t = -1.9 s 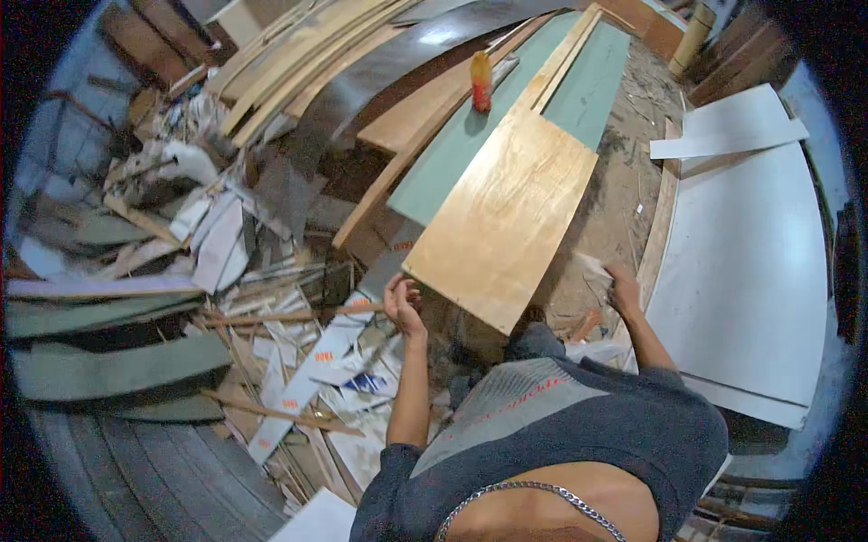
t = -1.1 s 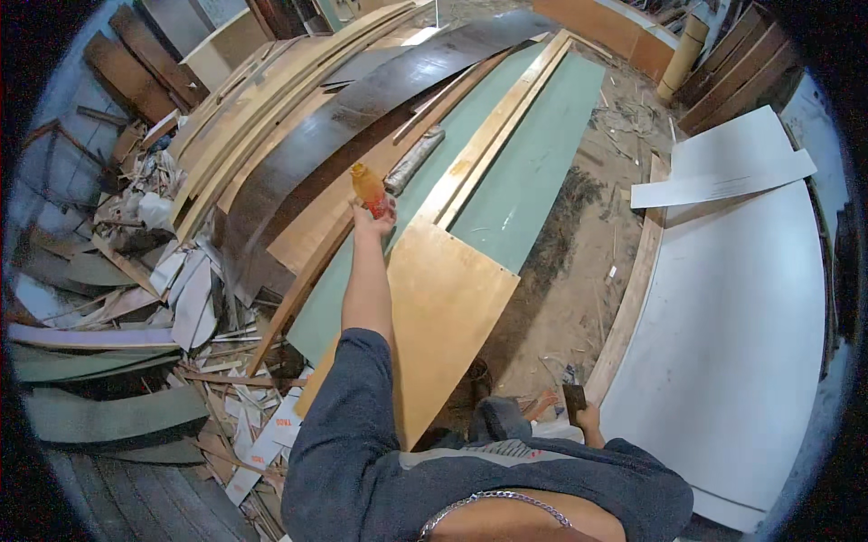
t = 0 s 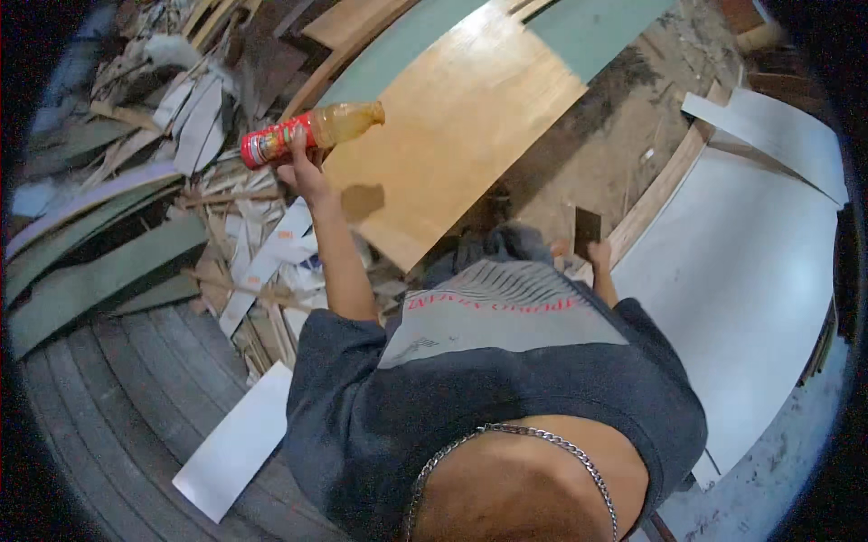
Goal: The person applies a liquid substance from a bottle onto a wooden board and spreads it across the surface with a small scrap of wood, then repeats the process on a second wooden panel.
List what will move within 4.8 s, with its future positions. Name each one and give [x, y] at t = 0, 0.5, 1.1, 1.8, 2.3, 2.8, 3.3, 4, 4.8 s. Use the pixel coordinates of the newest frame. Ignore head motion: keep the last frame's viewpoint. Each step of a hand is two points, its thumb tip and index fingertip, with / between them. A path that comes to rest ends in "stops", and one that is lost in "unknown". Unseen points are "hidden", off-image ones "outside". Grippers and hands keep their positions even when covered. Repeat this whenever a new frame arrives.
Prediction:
plastic glue bottle with red label: [309, 133] [277, 256] [343, 255] [346, 280] stops
small flat scrap spreader, white on one side: [587, 232] [563, 229] [581, 209] [578, 186] [582, 200] stops
left hand: [297, 134]/[288, 136] [309, 233]/[276, 230] [358, 248]/[330, 251] [358, 265]/[324, 284] [348, 261]/[309, 287] [349, 259]/[306, 283] [349, 260]/[304, 288] [351, 261]/[307, 291] [354, 261]/[313, 285]
right hand: [588, 240]/[591, 239] [568, 241]/[571, 238] [583, 218]/[585, 219] [584, 193]/[584, 189] [587, 207]/[590, 205] [594, 202]/[597, 201] [592, 206]/[594, 206] [590, 206]/[592, 203] [589, 205]/[590, 199]

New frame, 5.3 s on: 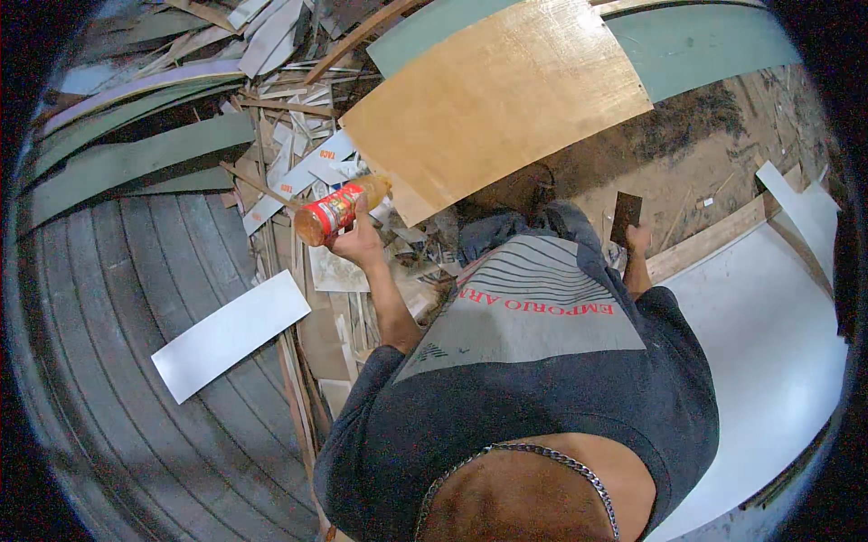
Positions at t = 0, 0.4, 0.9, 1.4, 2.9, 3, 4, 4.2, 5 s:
left hand: [363, 196]/[324, 204] [368, 190]/[335, 201] [370, 199]/[348, 210] [364, 195]/[344, 206] [360, 196]/[322, 203] [363, 196]/[326, 202] [373, 199]/[338, 203] [375, 194]/[342, 200] [364, 200]/[332, 207]

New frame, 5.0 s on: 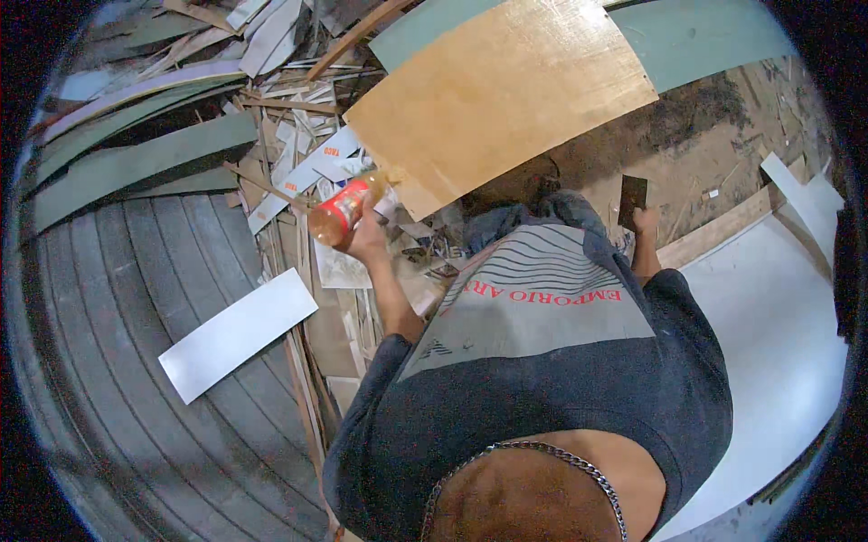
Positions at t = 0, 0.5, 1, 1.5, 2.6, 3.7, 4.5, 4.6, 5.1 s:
plastic glue bottle with red label: [346, 209] [327, 209] [316, 192] [323, 184] [327, 183] [304, 161] [354, 132] [358, 129] [364, 120]
small flat scrap spreader, white on one side: [632, 201] [636, 205] [635, 204] [635, 208] [639, 187] [436, 160] [464, 208] [491, 227] [425, 200]
left hand: [368, 195]/[336, 202] [343, 193]/[303, 203] [308, 171]/[287, 183] [330, 163]/[305, 175] [331, 158]/[314, 174] [279, 194]/[291, 171] [329, 150]/[364, 138] [331, 147]/[369, 136] [334, 139]/[375, 129]
right hand: [635, 208]/[639, 202] [638, 210]/[639, 210] [637, 211]/[640, 211] [639, 214]/[642, 214] [645, 198]/[649, 200] [470, 161]/[444, 146] [488, 225]/[469, 203] [513, 243]/[496, 219] [437, 219]/[426, 198]

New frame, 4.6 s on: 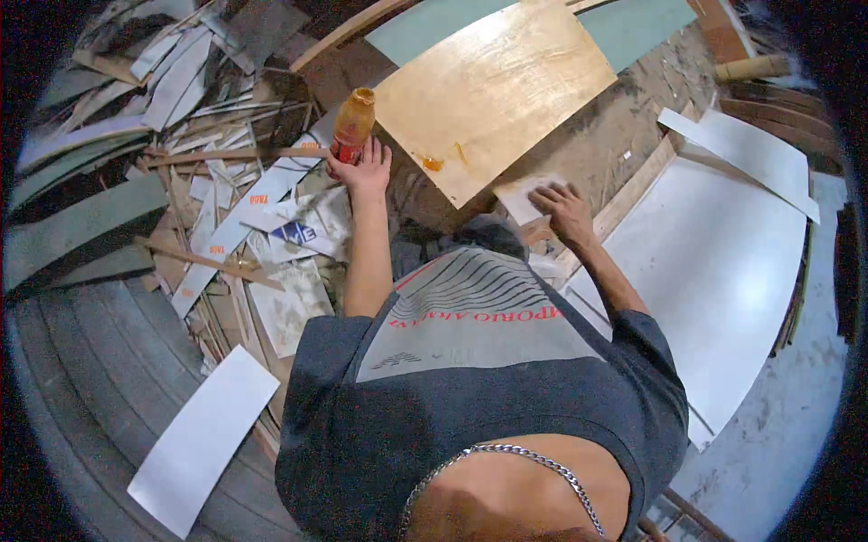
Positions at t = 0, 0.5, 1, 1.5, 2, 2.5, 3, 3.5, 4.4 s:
plastic glue bottle with red label: [351, 129] [357, 119] [361, 122] [360, 129] [360, 127] [343, 134] [332, 147] [327, 157] [329, 154]
small flat scrap spreader, white on one side: [530, 198] [467, 183] [449, 161] [447, 159] [464, 183] [455, 108] [462, 142] [442, 129] [395, 89]
left hand: [323, 150]/[358, 139] [326, 140]/[360, 133] [328, 139]/[358, 134] [325, 144]/[353, 129] [326, 140]/[352, 130] [313, 151]/[341, 134] [305, 167]/[325, 150] [300, 179]/[322, 158] [298, 179]/[321, 160]
right hand: [556, 205]/[534, 189] [483, 199]/[469, 180] [480, 169]/[462, 154] [487, 178]/[467, 155] [493, 186]/[473, 178] [509, 122]/[483, 108] [492, 134]/[466, 128] [469, 126]/[442, 120] [422, 89]/[400, 81]

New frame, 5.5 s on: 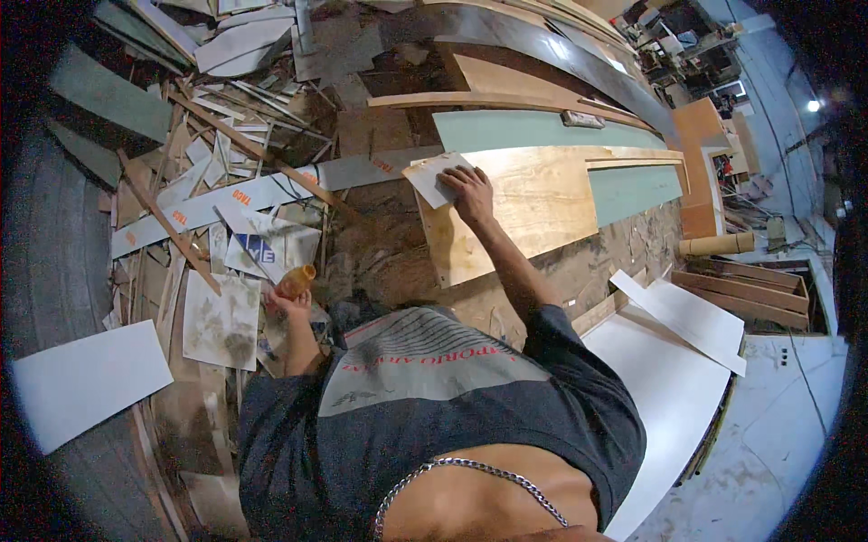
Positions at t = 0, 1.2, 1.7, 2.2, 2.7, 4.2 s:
small flat scrap spreader, white on one side: [437, 178] [428, 176] [432, 187] [430, 189] [437, 168] [461, 251]
left hand: [269, 285]/[287, 284] [277, 289]/[296, 284] [283, 286]/[290, 285] [281, 285]/[289, 281] [276, 288]/[291, 286] [286, 277]/[298, 279]
right hand: [454, 188]/[442, 175] [444, 194]/[432, 176] [444, 202]/[437, 186] [444, 203]/[437, 187] [457, 183]/[444, 169] [486, 254]/[474, 249]

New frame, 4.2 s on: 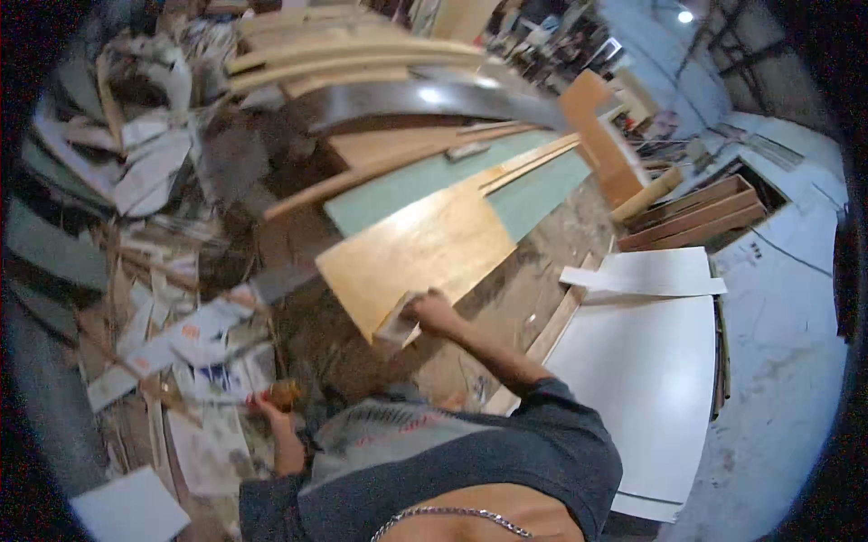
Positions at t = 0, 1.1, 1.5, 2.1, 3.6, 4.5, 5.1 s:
plastic glue bottle with red label: [277, 396] [287, 388] [287, 388] [288, 388] [293, 384] [294, 378] hidden
small flat scrap spreader, white on one side: [399, 320] [370, 285] [381, 317] [364, 294] [423, 297] [414, 304] [392, 298]
left hand: [255, 390]/[267, 389] [258, 387]/[272, 385] [261, 390]/[275, 389] [267, 384]/[282, 383] [269, 378]/[280, 378] [265, 371]/[278, 370] unknown
right hand: [422, 314]/[410, 314] [400, 286]/[377, 280] [407, 304]/[389, 305] [392, 280]/[376, 282] [454, 308]/[438, 297] [442, 313]/[425, 302] [420, 290]/[400, 287]

